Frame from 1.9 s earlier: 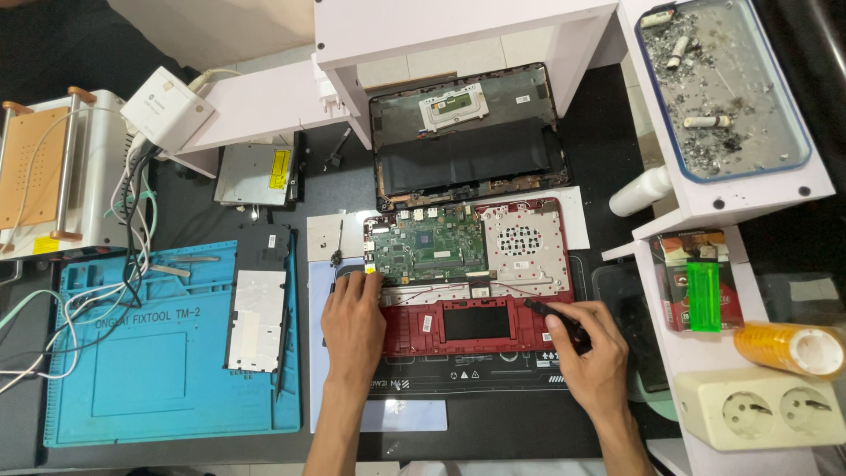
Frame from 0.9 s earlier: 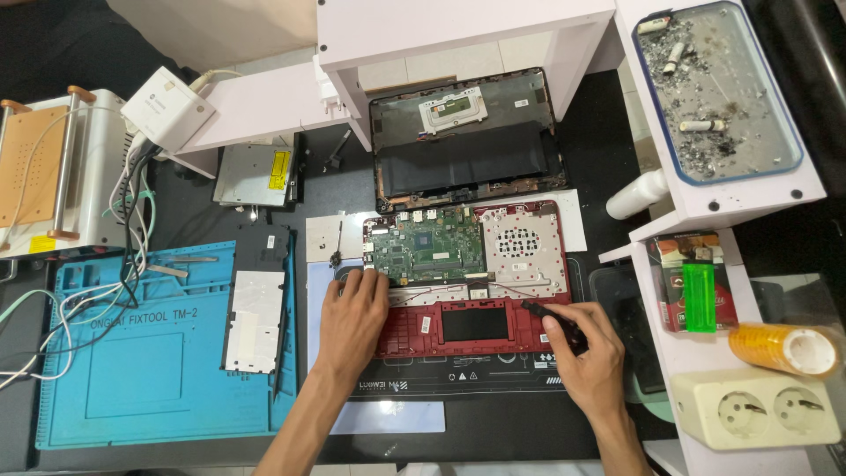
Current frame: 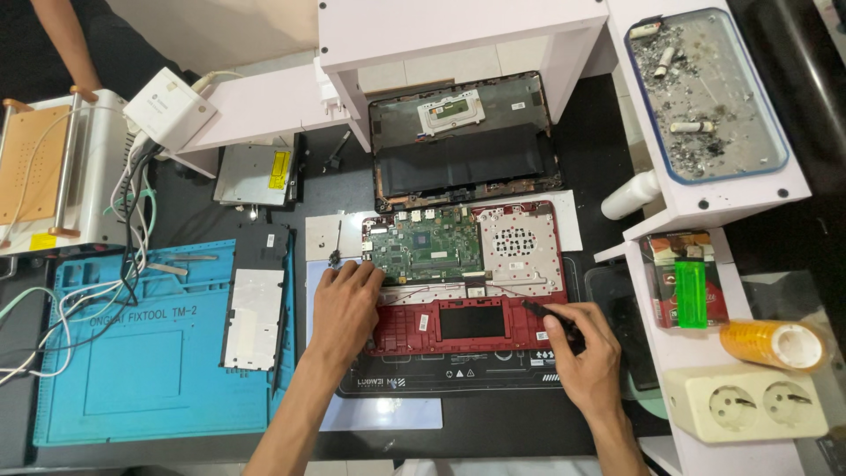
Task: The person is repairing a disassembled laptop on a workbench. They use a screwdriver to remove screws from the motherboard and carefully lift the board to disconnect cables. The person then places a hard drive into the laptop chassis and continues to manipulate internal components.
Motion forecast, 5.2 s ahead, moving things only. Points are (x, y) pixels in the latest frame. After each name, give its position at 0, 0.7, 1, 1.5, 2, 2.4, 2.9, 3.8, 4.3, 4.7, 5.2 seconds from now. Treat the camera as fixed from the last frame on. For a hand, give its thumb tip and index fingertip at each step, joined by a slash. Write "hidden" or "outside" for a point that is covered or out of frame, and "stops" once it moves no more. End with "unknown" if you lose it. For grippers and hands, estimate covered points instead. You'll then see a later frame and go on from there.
left hand: (364, 298)/(375, 281) (373, 321)/(364, 313) (371, 319)/(366, 315) (369, 325)/(364, 314) (370, 324)/(363, 312) (369, 323)/(366, 306) (369, 320)/(374, 304) (383, 345)/(410, 300) (402, 347)/(419, 300) (405, 346)/(420, 299) (411, 342)/(430, 294)
right hand: (548, 319)/(550, 307) (549, 323)/(552, 310) (548, 323)/(552, 311) (542, 324)/(550, 306) (407, 311)/(400, 293) (413, 314)/(408, 307) (411, 302)/(413, 300) (447, 306)/(444, 299) (450, 302)/(447, 295) (449, 298)/(449, 292) (470, 308)/(467, 301)

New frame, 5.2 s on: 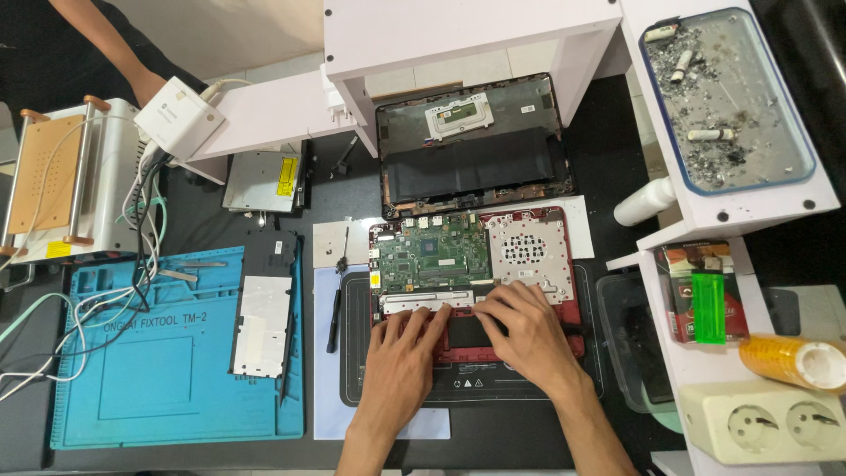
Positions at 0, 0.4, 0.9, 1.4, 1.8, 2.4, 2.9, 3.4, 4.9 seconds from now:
left hand: (424, 351)/(443, 302) (429, 353)/(449, 306) (466, 340)/(460, 303) (483, 342)/(482, 308) (496, 339)/(486, 305) stops
right hand: (483, 316)/(480, 309) (506, 311)/(502, 304) (516, 313)/(515, 306) (516, 312)/(517, 305) (516, 315)/(514, 309) (520, 318)/(520, 311) (519, 304)/(521, 299) (517, 303)/(518, 296) (508, 306)/(509, 302)

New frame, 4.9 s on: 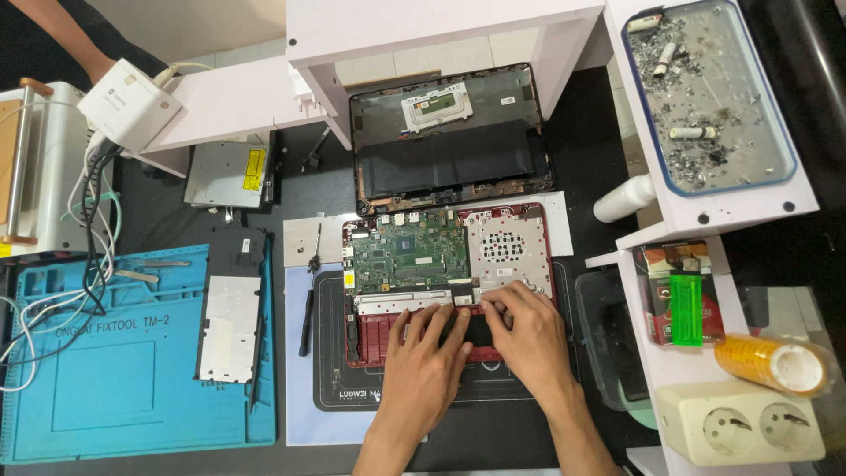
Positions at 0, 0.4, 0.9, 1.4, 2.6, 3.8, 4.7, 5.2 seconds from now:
left hand: (468, 345)/(463, 310) (467, 346)/(464, 309) (466, 348)/(462, 314) (467, 346)/(461, 313) (469, 347)/(462, 314) (488, 341)/(477, 303) (476, 335)/(465, 297) (492, 339)/(488, 302)
right hand: (486, 306)/(487, 303) (484, 303)/(486, 297) (487, 301)/(490, 296) (491, 296)/(494, 290) (489, 294)/(496, 290) (509, 310)/(514, 305) (512, 322)/(514, 313) (517, 321)/(520, 313)

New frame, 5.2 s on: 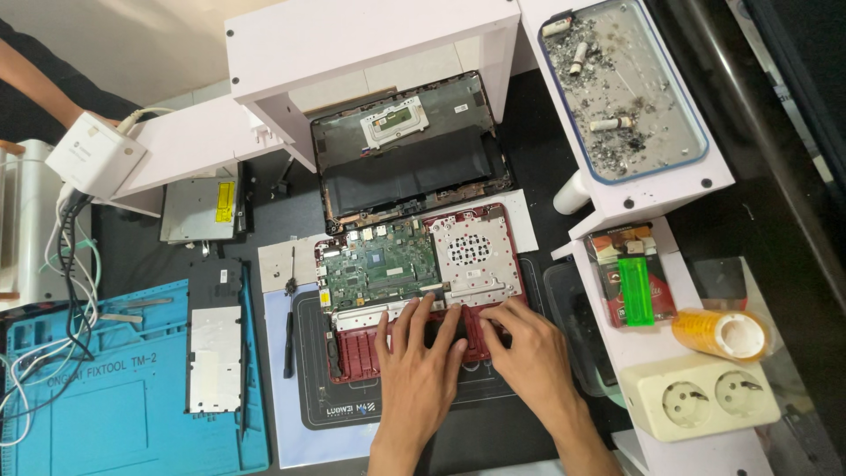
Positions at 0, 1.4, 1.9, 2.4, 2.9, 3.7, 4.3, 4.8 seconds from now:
small black laptop speaker with wire: hidden (534, 318) (534, 304) (524, 284) (518, 281) (519, 283) (519, 308) (520, 316)
left hand: (461, 342)/(453, 306) (477, 343)/(477, 308) (485, 344)/(478, 308) (501, 342)/(496, 304) (513, 341)/(498, 303) (517, 345)/(501, 304) (512, 345)/(501, 308) (509, 345)/(502, 302)
right hand: (485, 322)/(487, 314) (528, 329)/(550, 294) (528, 296)/(539, 261) (523, 290)/(528, 261) (521, 290)/(526, 263) (523, 303)/(529, 268) (526, 310)/(518, 296) (536, 316)/(529, 311)

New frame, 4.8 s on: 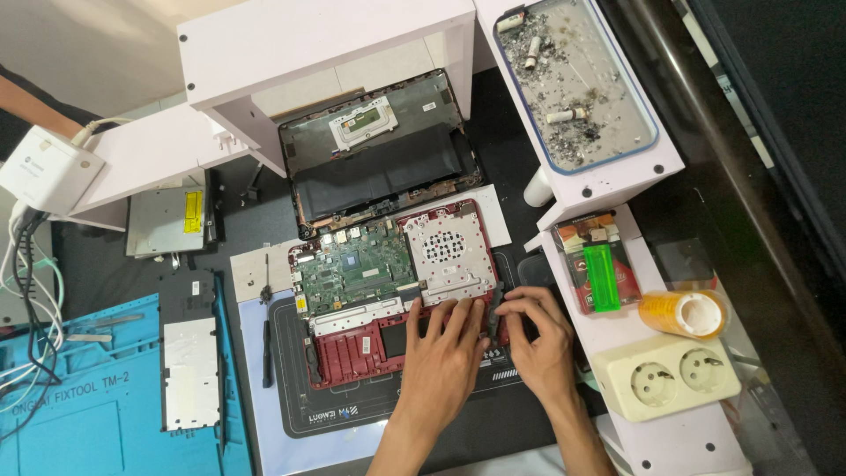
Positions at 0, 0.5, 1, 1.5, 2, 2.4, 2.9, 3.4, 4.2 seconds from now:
right hand: (509, 312)/(503, 306) (497, 322)/(507, 293) (504, 313)/(513, 295) (501, 311)/(511, 295) (495, 310)/(504, 299) (491, 320)/(504, 302) (502, 339)/(508, 313) (500, 328)/(505, 313) (493, 317)/(492, 296)

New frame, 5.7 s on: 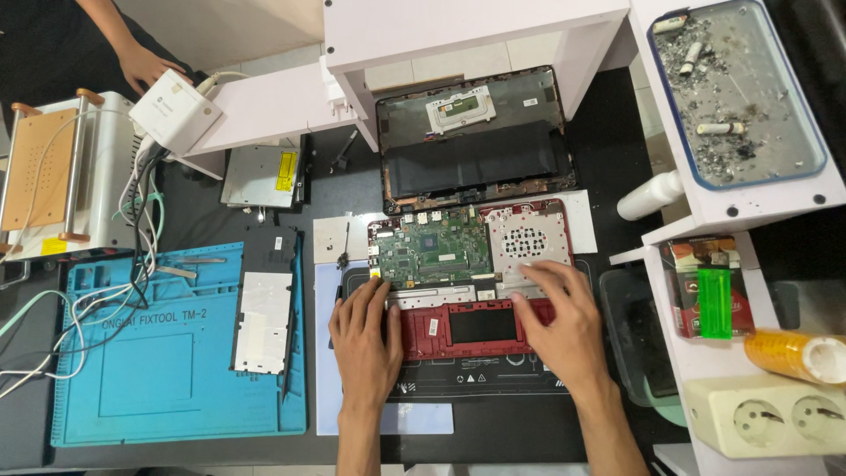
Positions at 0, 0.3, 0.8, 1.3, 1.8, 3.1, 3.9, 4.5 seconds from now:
left hand: (394, 310)/(384, 286) (393, 305)/(388, 282) (388, 305)/(387, 282) (389, 305)/(387, 281) (346, 308)/(330, 290) (418, 197)/(416, 134) (394, 144)/(392, 139) (410, 148)/(418, 139)
right hand: (517, 297)/(523, 269) (482, 290)/(483, 271) (491, 233)/(485, 218) (497, 234)/(482, 225) (496, 236)/(481, 230) (511, 232)/(490, 221) (521, 219)/(507, 215) (515, 222)/(504, 217)

